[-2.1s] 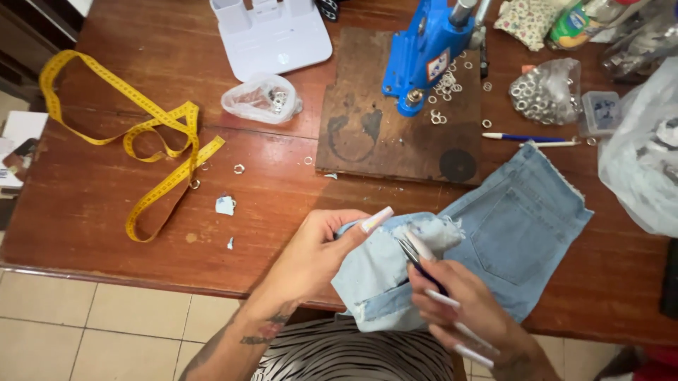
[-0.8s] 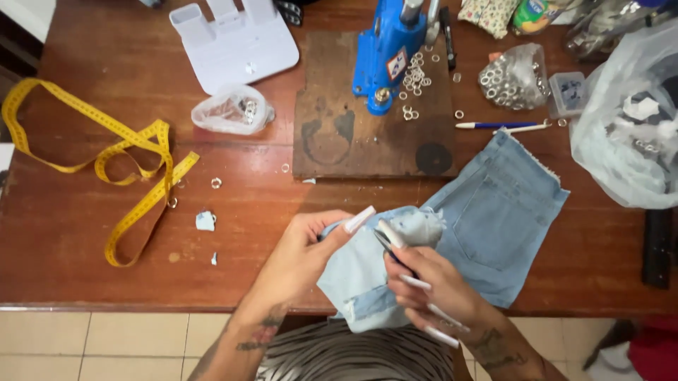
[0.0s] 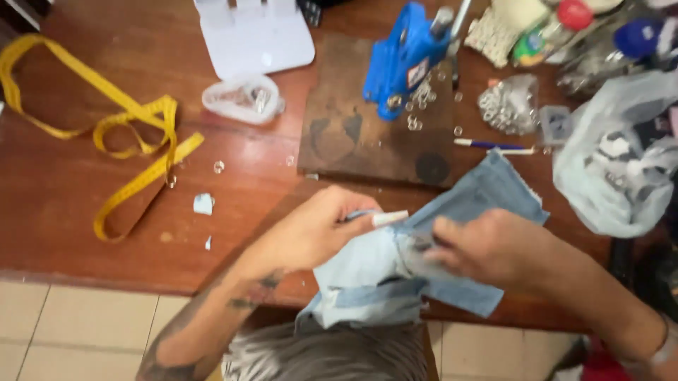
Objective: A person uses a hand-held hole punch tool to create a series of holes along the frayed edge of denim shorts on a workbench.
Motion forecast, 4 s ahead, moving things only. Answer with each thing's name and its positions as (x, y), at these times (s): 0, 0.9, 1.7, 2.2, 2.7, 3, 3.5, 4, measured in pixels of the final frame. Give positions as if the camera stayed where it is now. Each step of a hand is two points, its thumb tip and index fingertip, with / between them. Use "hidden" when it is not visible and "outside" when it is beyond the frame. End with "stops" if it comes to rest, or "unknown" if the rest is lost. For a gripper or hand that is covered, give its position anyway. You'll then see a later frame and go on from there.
light blue denim shorts: (424, 249) (429, 264) (427, 240) (446, 236) (448, 241) (447, 241) (486, 244) (485, 244)
blue-handled punch pliers: (426, 244) (424, 245) (438, 262) (378, 260) (378, 257) (383, 258) (441, 207) (455, 182)
left hand: (382, 219)/(362, 239) (396, 233)/(393, 257) (366, 208)/(380, 221) (365, 229)/(380, 244) (360, 241)/(375, 251) (356, 241)/(370, 254) (390, 242)/(397, 245) (387, 229)/(386, 241)
right hand: (432, 261)/(450, 240) (424, 259)/(457, 234) (440, 285)/(446, 259) (374, 277)/(382, 268) (371, 270)/(383, 257) (379, 270)/(380, 259) (413, 193)/(433, 206) (437, 177)/(440, 193)

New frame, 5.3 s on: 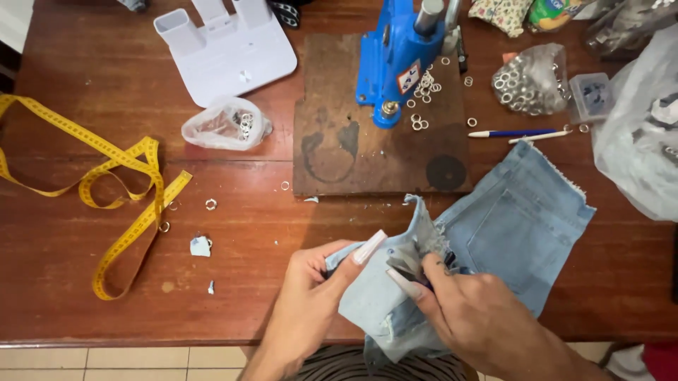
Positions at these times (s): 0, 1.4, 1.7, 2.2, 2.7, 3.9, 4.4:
light blue denim shorts: (450, 243) (470, 254) (475, 257) (471, 260) (463, 286) (476, 261) (467, 259)
blue-handled punch pliers: (413, 271) (405, 283) (408, 284) (408, 292) (472, 181) (445, 280) (426, 272)
left hand: (370, 249)/(387, 262) (375, 269)/(393, 266) (379, 266)/(393, 279) (370, 265)/(382, 268) (400, 295)/(362, 225) (391, 272)/(412, 256) (396, 283)/(413, 283)
right hand: (412, 294)/(421, 267) (409, 304)/(420, 276) (411, 296)/(434, 300) (401, 306)/(423, 283) (460, 187)/(448, 204) (428, 297)/(477, 288) (425, 295)/(462, 275)

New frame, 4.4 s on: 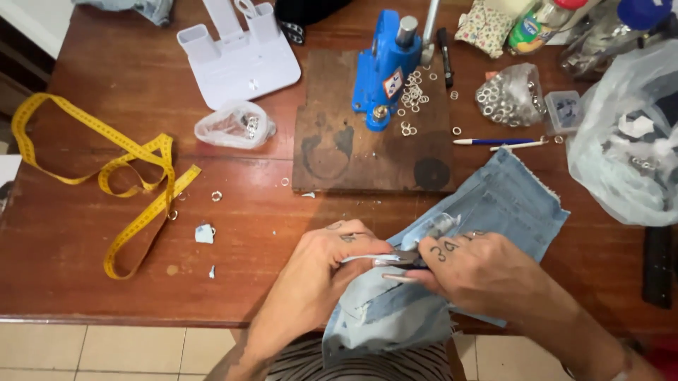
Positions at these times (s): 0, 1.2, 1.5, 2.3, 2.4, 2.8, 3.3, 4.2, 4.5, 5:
light blue denim shorts: (440, 238) (444, 266) (444, 262) (443, 271) (445, 272) (446, 273) (447, 276) (463, 250) (466, 249) (462, 253)
blue-handled punch pliers: (409, 259) (452, 173) (440, 172) (416, 252) (413, 248) (408, 251) (408, 253) (410, 254) (411, 258) (419, 252)
left hand: (377, 258)/(393, 260) (361, 262)/(364, 220) (357, 255)/(357, 219) (361, 248)/(381, 240) (361, 249)/(384, 243) (369, 252)/(391, 246) (378, 254)/(391, 252) (387, 256)/(403, 253) (387, 260)/(404, 256) (377, 268)/(401, 256)
right hand: (408, 279)/(442, 262) (440, 173)/(450, 189) (433, 185)/(433, 186) (412, 265)/(447, 247) (412, 266)/(445, 245) (406, 268)/(440, 251) (408, 271)/(430, 245) (412, 274)/(430, 255) (410, 274)/(431, 260) (423, 266)/(428, 256)

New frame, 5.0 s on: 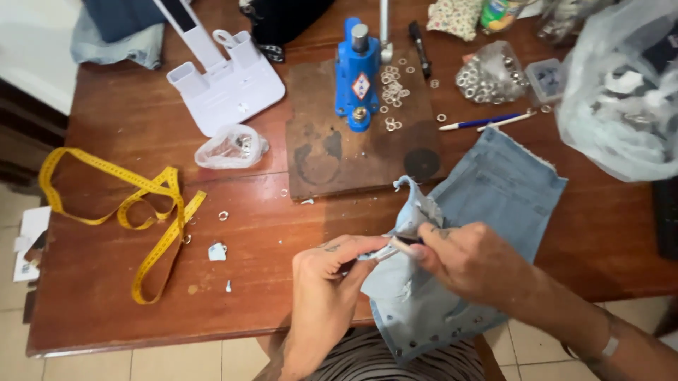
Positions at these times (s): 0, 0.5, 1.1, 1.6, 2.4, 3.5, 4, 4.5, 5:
light blue denim shorts: (447, 235) (449, 233) (446, 233) (445, 247) (429, 258) (425, 236) (434, 250) (422, 238) (436, 224)
blue-handled punch pliers: (413, 240) (407, 250) (405, 251) (445, 228) (421, 202) (442, 256) (430, 183) (426, 243) (393, 238)
left hand: (370, 261)/(390, 246) (369, 259)/(389, 249) (376, 259)/(390, 249) (371, 260)/(391, 244) (365, 253)/(363, 223) (362, 246)/(364, 241) (375, 256)/(380, 234) (351, 238)/(356, 231) (361, 237)/(365, 234)
right hand: (417, 253)/(423, 243) (405, 269)/(429, 252) (406, 268)/(429, 254) (439, 249)/(448, 240) (413, 217)/(415, 210) (428, 276)/(448, 247) (417, 192)/(421, 188) (408, 268)/(421, 233) (389, 260)/(411, 233)

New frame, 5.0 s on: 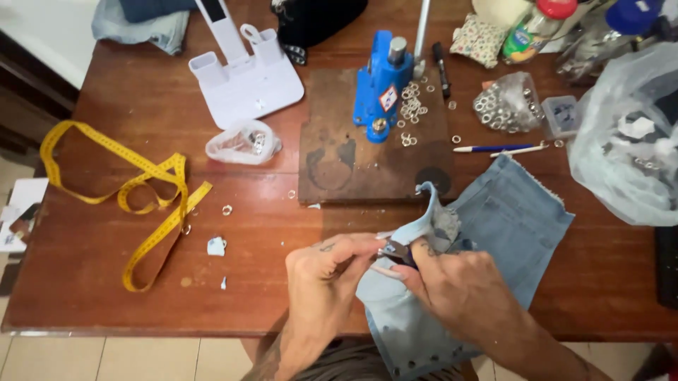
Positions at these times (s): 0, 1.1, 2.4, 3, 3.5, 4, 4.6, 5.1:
light blue denim shorts: (456, 246) (461, 250) (461, 245) (472, 248) (474, 249) (456, 254) (439, 244) (425, 245)
blue-handled punch pliers: (402, 254) (404, 265) (406, 273) (403, 274) (426, 289) (436, 283) (405, 264) (395, 249)
left hand: (375, 249)/(381, 246) (378, 258)/(386, 253) (369, 257)/(378, 256) (379, 261)/(393, 252) (406, 315)/(417, 277) (350, 245)/(366, 241) (355, 248)/(363, 238) (359, 251)/(372, 242)
right hand: (395, 275)/(420, 251) (402, 284)/(422, 265) (402, 287)/(426, 299) (403, 291)/(428, 296) (422, 305)/(475, 305) (441, 303)/(469, 296) (399, 277)/(433, 273) (402, 267)/(413, 243)

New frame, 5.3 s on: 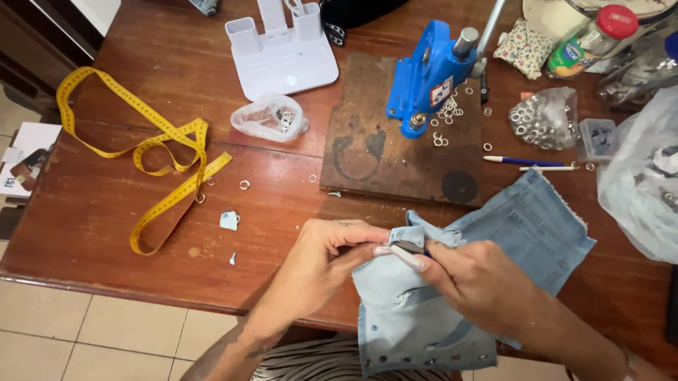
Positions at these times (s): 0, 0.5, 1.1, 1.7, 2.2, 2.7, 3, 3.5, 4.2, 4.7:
light blue denim shorts: (461, 249) (453, 275) (460, 273) (460, 271) (442, 283) (435, 276) (432, 268) (422, 282) (417, 287) (435, 285)
blue-handled punch pliers: (413, 249) (425, 253) (427, 251) (415, 252) (459, 250) (488, 232) (488, 226) (461, 229) (450, 227) (456, 226)
left hand: (387, 248)/(402, 242) (397, 264)/(420, 264) (388, 247)/(404, 246) (390, 249)/(403, 249) (395, 253)/(409, 252) (421, 213)/(436, 210) (412, 207)/(434, 209) (389, 222)/(414, 219) (402, 227)/(430, 222) (419, 226)/(440, 234)
right hand: (418, 264)/(439, 276) (426, 267)/(469, 267) (424, 273)/(467, 262) (420, 276)/(437, 238) (436, 245)/(494, 265) (466, 220)/(515, 254) (465, 206)/(501, 249) (438, 251)/(505, 236) (451, 246)/(498, 221) (452, 247)/(502, 224)

